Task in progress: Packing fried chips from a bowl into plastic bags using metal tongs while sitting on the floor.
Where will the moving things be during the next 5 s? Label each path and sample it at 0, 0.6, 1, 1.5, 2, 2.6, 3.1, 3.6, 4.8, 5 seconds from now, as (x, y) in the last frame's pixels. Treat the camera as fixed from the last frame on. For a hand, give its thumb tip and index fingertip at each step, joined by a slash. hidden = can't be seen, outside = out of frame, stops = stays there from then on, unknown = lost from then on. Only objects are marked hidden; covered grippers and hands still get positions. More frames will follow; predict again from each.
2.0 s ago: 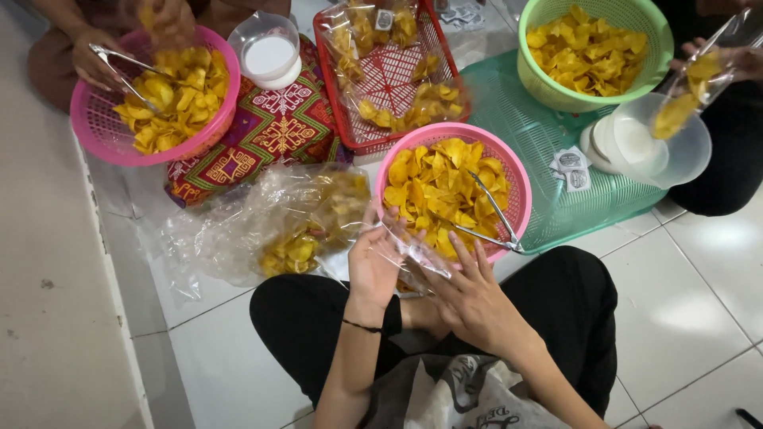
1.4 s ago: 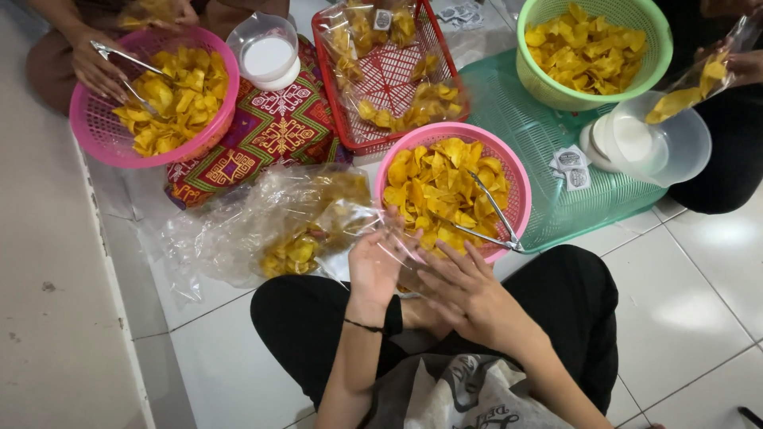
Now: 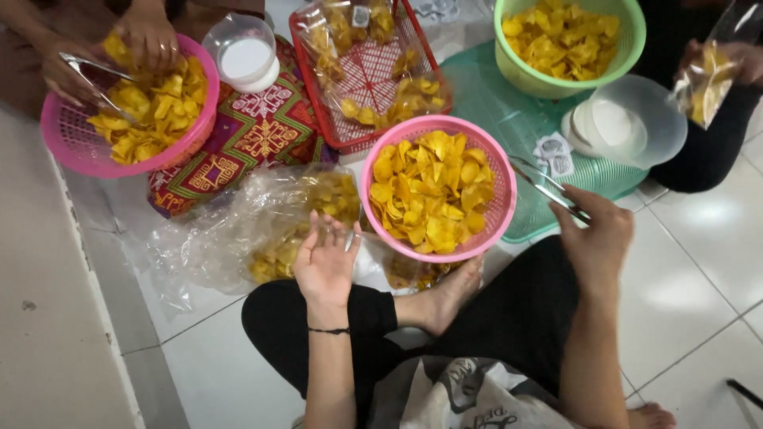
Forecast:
metal tongs: (552, 191) (517, 211) (499, 198) (524, 262) (478, 253) (448, 238) (435, 228) (448, 225) (519, 215) (506, 236)
small clear plastic bag: (361, 244) (367, 244) (369, 241) (380, 229) (385, 228) (399, 226) (400, 221) (405, 228) (371, 230) (375, 236)
yellow fried chip: hidden hidden hidden (448, 243) (414, 239) (385, 219) (370, 202) (380, 217) (337, 227) (342, 235)
left hand: (314, 234)/(312, 213) (323, 230)/(323, 212) (325, 228)/(326, 210) (337, 207)/(337, 199) (349, 211)/(346, 183) (358, 205)/(352, 187) (384, 205)/(379, 181) (370, 212)/(365, 180) (318, 217)/(317, 218) (317, 219)/(326, 220)
right hand: (557, 210)/(566, 187) (530, 229)/(527, 214) (513, 213)/(510, 199) (551, 284)/(545, 251) (514, 267)/(497, 237) (478, 246)/(465, 230) (465, 229)/(454, 221) (476, 234)/(466, 221) (532, 241)/(536, 204) (514, 252)/(503, 232)

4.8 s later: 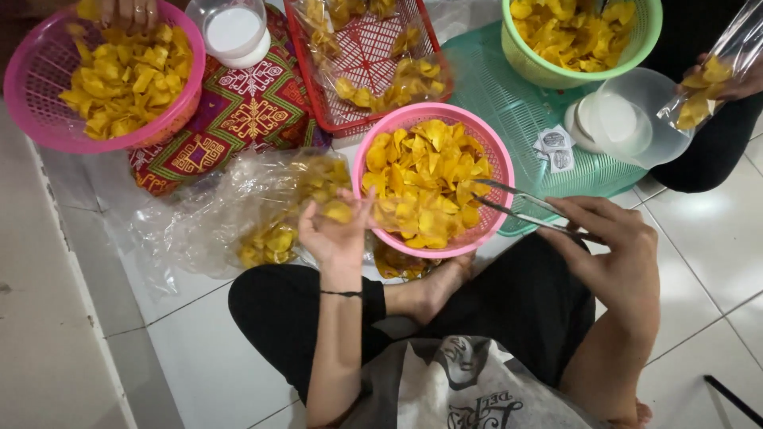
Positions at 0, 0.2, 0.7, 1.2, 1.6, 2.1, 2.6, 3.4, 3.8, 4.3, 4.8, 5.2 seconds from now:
metal tongs: (531, 209) (513, 229) (481, 223) (538, 238) (506, 240) (455, 229) (452, 231) (447, 216) (449, 231) (442, 234) (448, 237) (436, 233)
small clear plastic bag: (372, 217) (376, 223) (380, 225) (379, 221) (385, 221) (399, 220) (396, 217) (396, 211) (395, 211) (405, 211) stops
yellow fried chip: (337, 212) (342, 220) (345, 223) (340, 216) (350, 209) (367, 203) (354, 200) (354, 189) (354, 191) (365, 193) stops
yellow fried chip: hidden hidden hidden (473, 228) (438, 241) (397, 225) (389, 215) (374, 203) (377, 204) (386, 207) (388, 207) (382, 208)
left hand: (317, 202)/(316, 202) (316, 203)/(325, 205) (320, 205)/(330, 208) (322, 207)/(321, 204) (332, 202)/(328, 189) (355, 199)/(344, 173) (348, 194)/(353, 175) (346, 189)/(363, 171) (344, 189)/(346, 164) (363, 198)/(366, 169) (364, 197)/(379, 179) (381, 202)/(388, 183)
right hand: (543, 236)/(550, 198) (519, 245)/(510, 224) (495, 225)/(489, 220) (560, 258)/(571, 227) (537, 257)/(532, 228) (487, 224)/(476, 221) (497, 229)/(478, 228) (479, 221)/(473, 212) (486, 240)/(478, 225) (476, 253)/(469, 226) (484, 259)/(476, 229) (470, 241)/(460, 229)

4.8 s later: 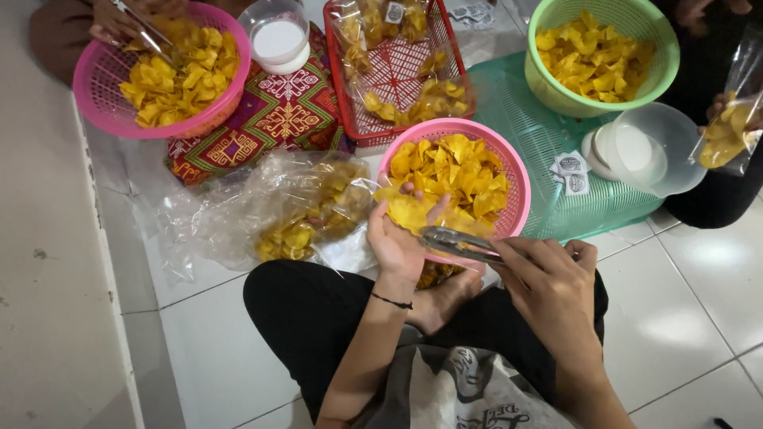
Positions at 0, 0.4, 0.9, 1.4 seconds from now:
metal tongs: (465, 244) (453, 239) (469, 240) (477, 233)
small clear plastic bag: (426, 217) (423, 219) (432, 224) (410, 220)
yellow fried chip: (389, 198) (384, 202) (394, 207) (379, 210)
yellow fried chip: (409, 212) (403, 214) (410, 216) (390, 214)
left hand: (387, 201)/(403, 185) (402, 207)/(410, 191) (378, 194)/(380, 169) (372, 200)/(361, 179)
right hand: (498, 267)/(493, 238) (486, 249)/(477, 237) (498, 250)/(490, 238) (502, 255)/(505, 226)

